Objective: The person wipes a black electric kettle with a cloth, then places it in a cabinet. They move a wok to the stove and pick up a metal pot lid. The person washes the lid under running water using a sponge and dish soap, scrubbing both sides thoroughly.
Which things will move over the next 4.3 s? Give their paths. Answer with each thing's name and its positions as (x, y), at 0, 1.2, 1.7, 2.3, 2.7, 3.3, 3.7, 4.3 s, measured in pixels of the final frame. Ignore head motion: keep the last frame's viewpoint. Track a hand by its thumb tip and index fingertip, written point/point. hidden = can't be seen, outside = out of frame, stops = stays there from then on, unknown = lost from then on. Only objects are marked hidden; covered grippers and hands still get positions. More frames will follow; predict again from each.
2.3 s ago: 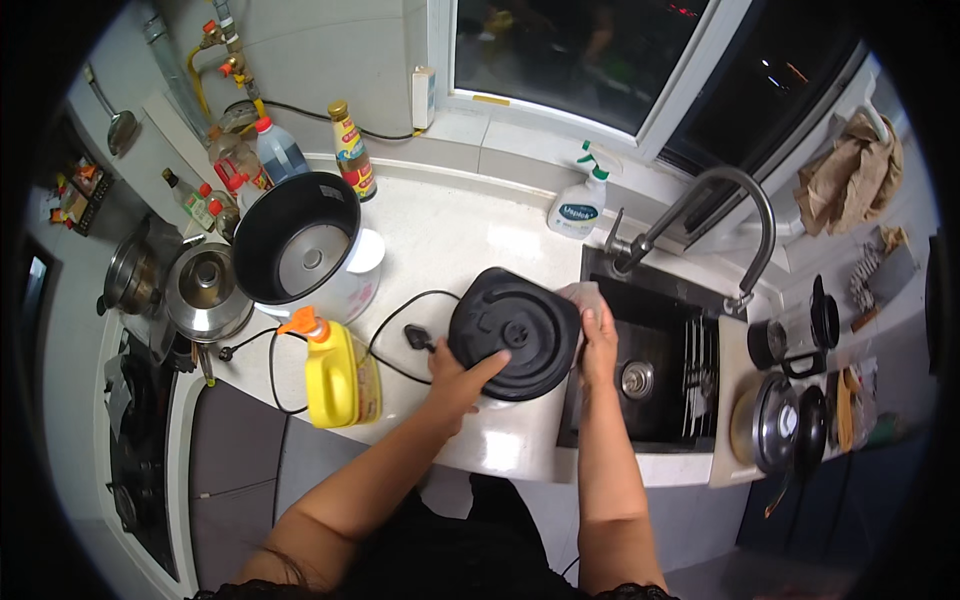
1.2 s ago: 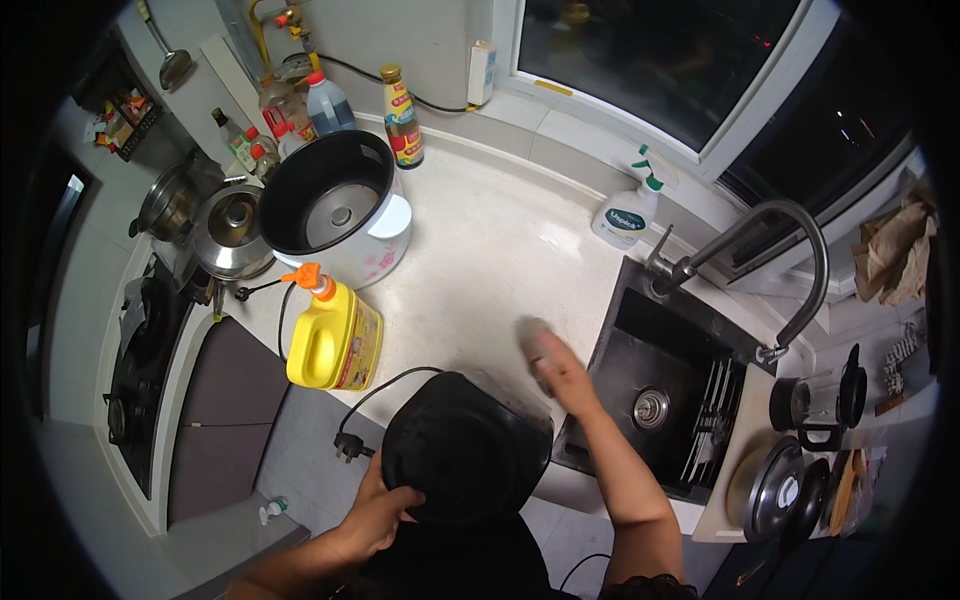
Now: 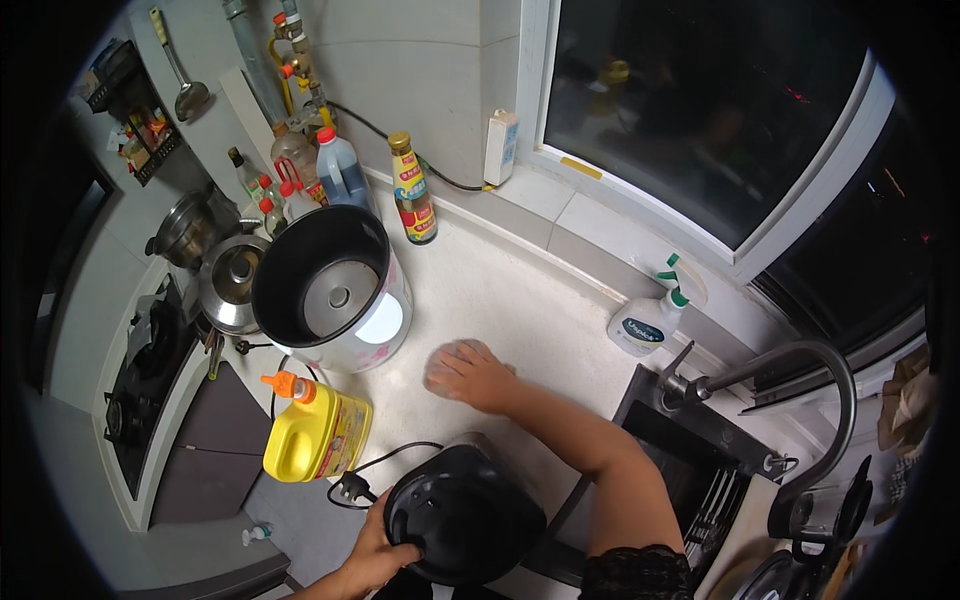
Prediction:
black electric kettle-like appliance with cord: (463, 513) (480, 467) (490, 453) (493, 474) (498, 477) (564, 481) (552, 408) (538, 342)
pinkish cleaning cloth: (449, 366) (571, 325) (600, 485) (411, 525) (500, 533) (486, 514) (578, 447) hidden
left hand: (419, 551)/(396, 490) (434, 466)/(455, 407) (443, 441)/(449, 408) (450, 471)/(455, 431) (420, 466)/(453, 454) (407, 491)/(473, 465) (356, 429)/(406, 419) (356, 360)/(422, 354)
right hand: (454, 387)/(439, 376) (562, 344)/(566, 315) (588, 510)/(592, 486) (425, 551)/(405, 533) (497, 552)/(487, 536) (487, 533)/(467, 515) (557, 462)/(556, 437) (576, 370)/(597, 352)

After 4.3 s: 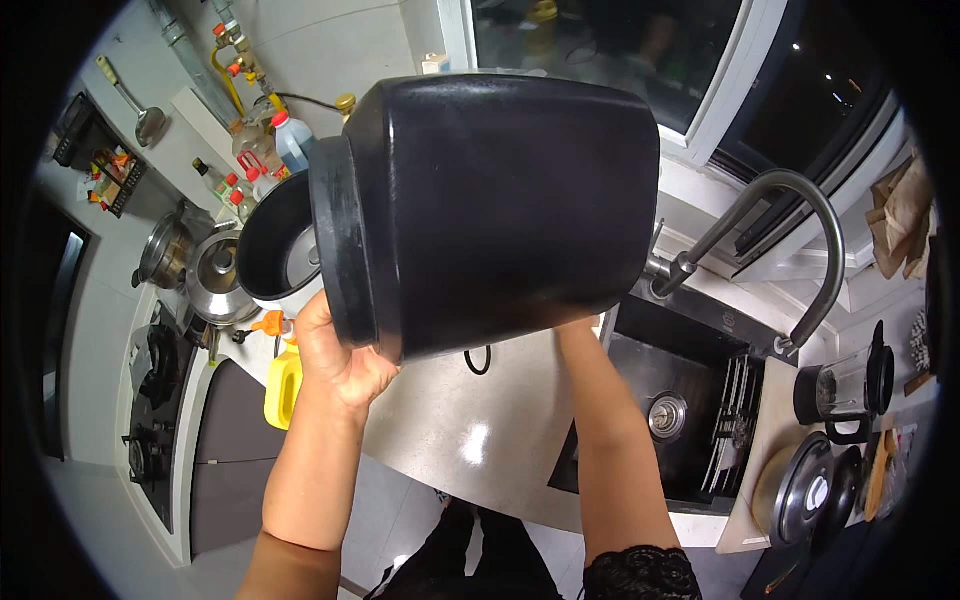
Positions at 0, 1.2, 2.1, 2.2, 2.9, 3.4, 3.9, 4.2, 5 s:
black electric kettle-like appliance with cord: (487, 214) (444, 266) (422, 332) (421, 333) (465, 349) (503, 396) (507, 406) (497, 421) outside
pinkish cleaning cloth: hidden (529, 345) (571, 427) (533, 463) (640, 495) (613, 494) (599, 354) (590, 350) (590, 350)
left hand: (323, 266)/(384, 253) (374, 343)/(406, 301) (341, 370)/(392, 362) (347, 369)/(397, 359) (351, 370)/(378, 358) (400, 406)/(432, 389) (435, 416)/(449, 389) (436, 449)/(447, 410) outside
right hand: (553, 274)/(570, 253) (512, 359)/(502, 342) (573, 444)/(561, 426) (548, 484)/(527, 469) (637, 515)/(632, 501) (604, 516)/(612, 498) (607, 363)/(618, 338) (594, 408)/(575, 411) outside

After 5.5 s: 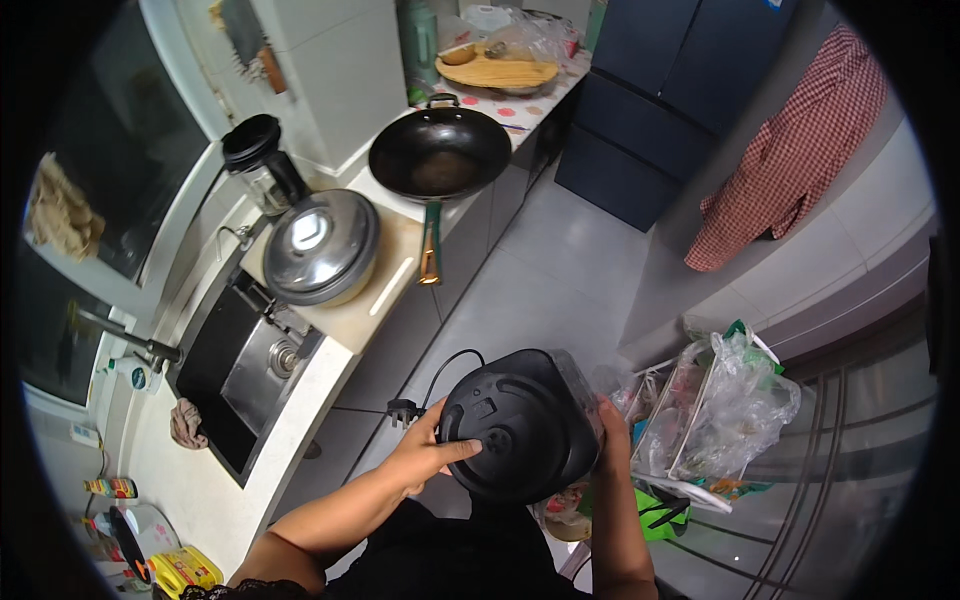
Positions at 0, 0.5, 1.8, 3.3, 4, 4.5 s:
black electric kettle-like appliance with cord: (519, 426) (544, 312) (525, 268) (558, 200) (552, 200) (546, 214)
black-framed cabinet door: hidden hidden (541, 149) (574, 160) (572, 150) (572, 150)
black-framed cabinet door: hidden hidden (482, 221) hidden hidden (499, 204)
left hand: (480, 447)/(461, 400) (517, 334)/(498, 310) (519, 298)/(501, 291) (560, 219)/(541, 223) (564, 213)/(545, 224) (562, 228)/(541, 248)
right hand: (604, 405)/(591, 393) (599, 288)/(593, 288) (517, 159)/(495, 163) (618, 161)/(625, 150) (547, 161)/(542, 170) (500, 199)/(493, 201)

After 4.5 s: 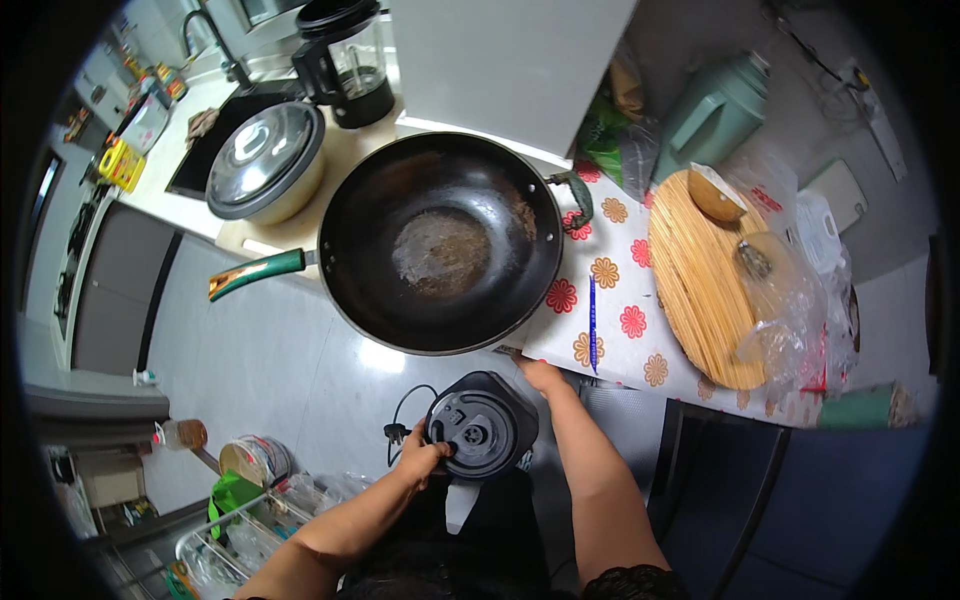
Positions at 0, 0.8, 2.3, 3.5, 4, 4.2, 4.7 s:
black electric kettle-like appliance with cord: (482, 426) (492, 487) (418, 359) (428, 324) (397, 339) stops
black-framed cabinet door: (502, 354) (440, 369) (318, 357) stops
left hand: (447, 452)/(429, 424) (484, 504)/(468, 488) (471, 341)/(446, 342) (482, 290)/(453, 294) (475, 322)/(445, 315) (489, 343)/(474, 327) (361, 374)/(341, 363)
right hand: (509, 354)/(516, 344) (444, 419)/(457, 400) (482, 338)/(509, 319) (500, 287)/(509, 288) (464, 333)/(459, 320) (472, 310)/(470, 304) (517, 239)/(514, 235)

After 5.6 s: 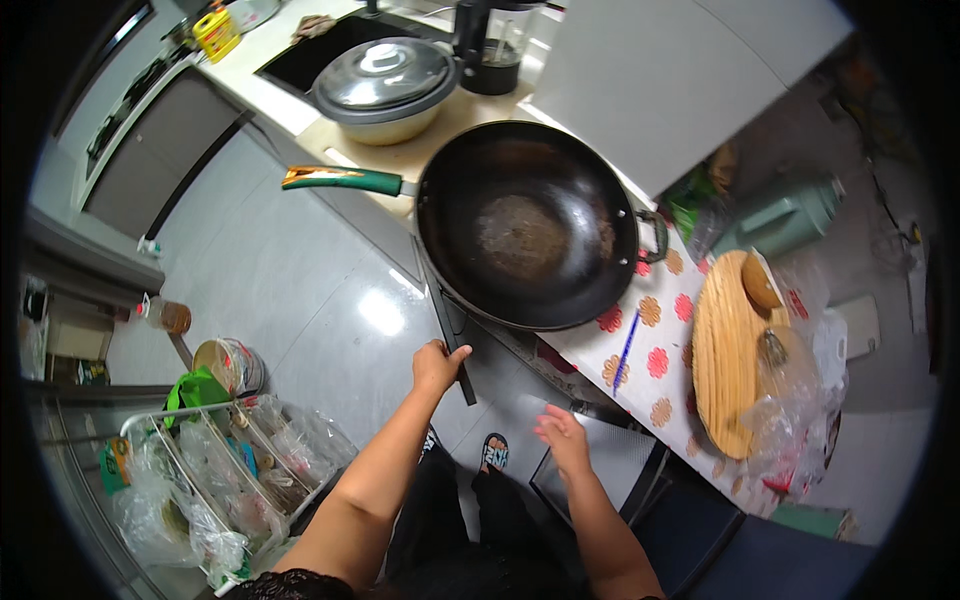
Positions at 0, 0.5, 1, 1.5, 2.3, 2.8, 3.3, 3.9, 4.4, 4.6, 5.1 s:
black-framed cabinet door: (603, 472) (581, 475) (554, 420) (571, 388) (619, 422) hidden hidden hidden hidden hidden hidden
black-framed cabinet door: (450, 337) (489, 345) (500, 346) (493, 333) (460, 311) hidden hidden hidden hidden hidden hidden
black wok with green handle: (526, 225) (526, 225) (526, 225) (526, 225) (526, 225) (528, 225) (391, 191) (165, 144) (139, 141) (128, 138) (108, 137)
left hand: (464, 349)/(445, 361) (475, 340)/(484, 335) (484, 339)/(490, 328) (500, 334)/(504, 319) (382, 236)/(386, 201) (378, 213)/(366, 192) (210, 260)/(190, 248) (98, 249)/(89, 255) (90, 218)/(83, 225) (85, 206)/(79, 215) (77, 185)/(72, 194)
right hand: (545, 423)/(549, 409) (615, 513)/(616, 519) (577, 428)/(573, 434) (579, 386)/(588, 377) (593, 388)/(596, 378) (661, 261)/(658, 259) (663, 151)/(650, 142) (255, 34)/(253, 36) (185, 62)/(183, 66) (163, 70)/(162, 72) (129, 84)/(127, 86)

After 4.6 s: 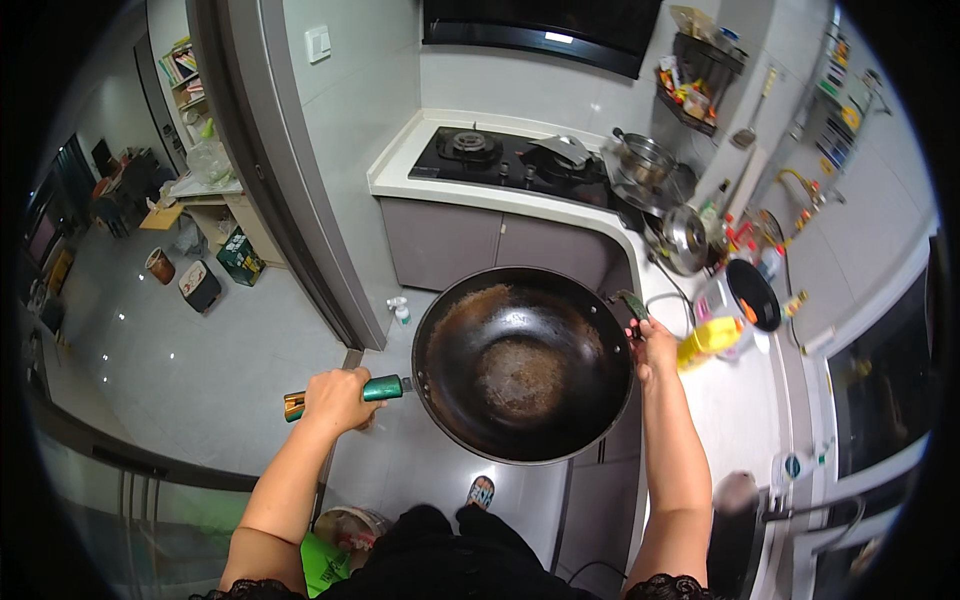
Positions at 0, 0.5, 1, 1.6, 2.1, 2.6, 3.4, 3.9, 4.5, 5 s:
black wok with green handle: (523, 364) (484, 207) (469, 142) (464, 136) (464, 140) (468, 121) (472, 114) stops
large metal pot lid with black knob: (643, 190) (643, 190) (643, 190) (643, 190) (643, 190) (643, 190) (649, 194) (647, 183) (640, 138) (743, 223)
left hand: (381, 404)/(358, 393) (391, 235)/(374, 231) (423, 161)/(404, 161) (446, 151)/(425, 155) (449, 153)/(430, 155) (446, 156)/(430, 143) (612, 197)/(607, 207) (611, 195)/(612, 197) (597, 162)/(602, 161) (670, 229)/(678, 230)
right hand: (642, 321)/(637, 315) (565, 170)/(560, 167) (512, 106)/(509, 106) (492, 101)/(490, 100) (489, 103)/(489, 105) (516, 106)/(517, 107) (655, 199)/(655, 201) (669, 202)/(670, 204) (659, 160)/(674, 159) (749, 244)/(774, 246)

